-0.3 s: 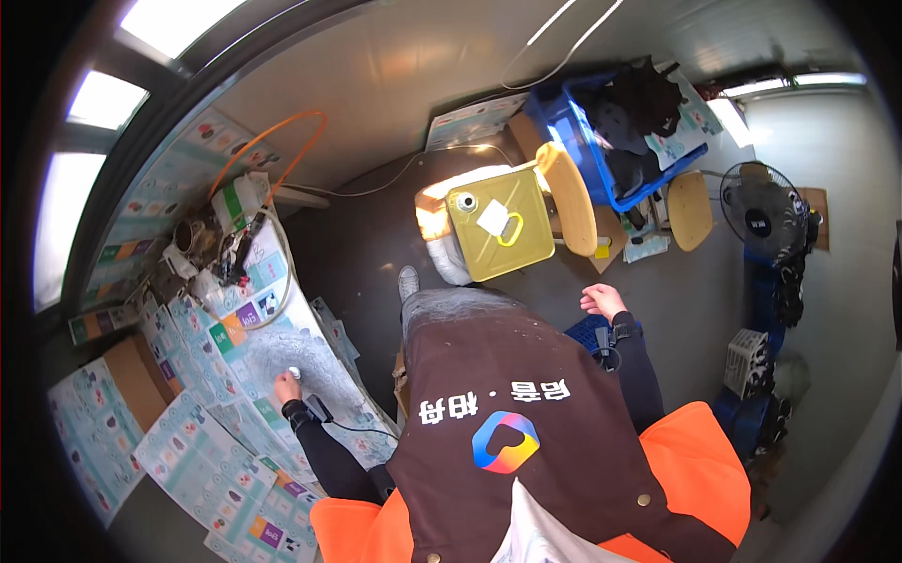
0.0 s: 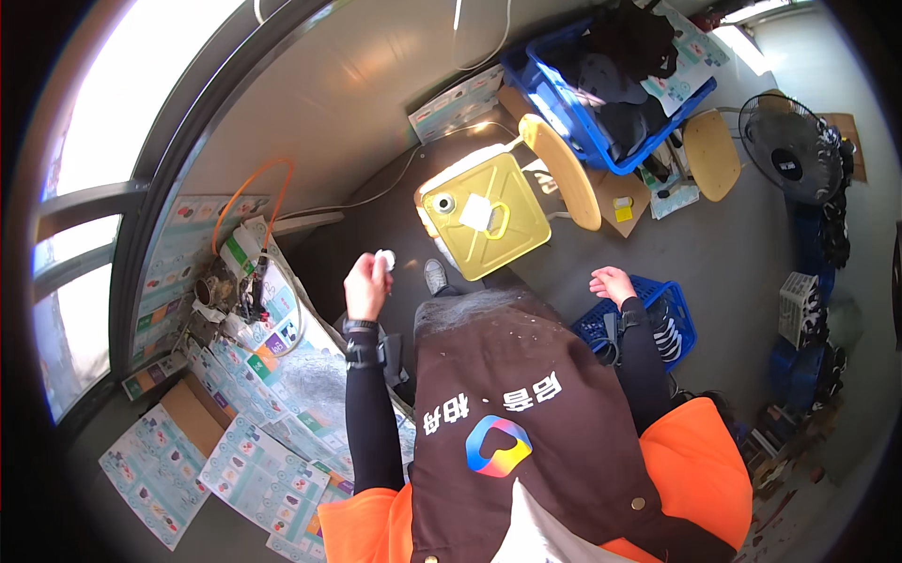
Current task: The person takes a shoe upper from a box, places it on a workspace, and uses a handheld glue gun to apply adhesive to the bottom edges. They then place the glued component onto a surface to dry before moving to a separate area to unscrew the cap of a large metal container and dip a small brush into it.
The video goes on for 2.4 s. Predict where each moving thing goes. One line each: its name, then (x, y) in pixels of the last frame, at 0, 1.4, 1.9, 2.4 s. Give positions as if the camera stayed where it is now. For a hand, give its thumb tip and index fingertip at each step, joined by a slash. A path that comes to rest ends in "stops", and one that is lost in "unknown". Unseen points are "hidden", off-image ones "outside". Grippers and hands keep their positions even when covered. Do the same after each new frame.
small white cap: (385, 259) hidden (432, 213) (323, 265)
large yellow metal container: (483, 215) (483, 215) (482, 214) (389, 253)
left hand: (379, 259)/(382, 273) (427, 207)/(423, 209) (500, 238)/(484, 230) (365, 268)/(372, 279)
right hand: (596, 272)/(592, 275) (594, 286)/(589, 288) (600, 294)/(595, 297) (612, 272)/(607, 275)

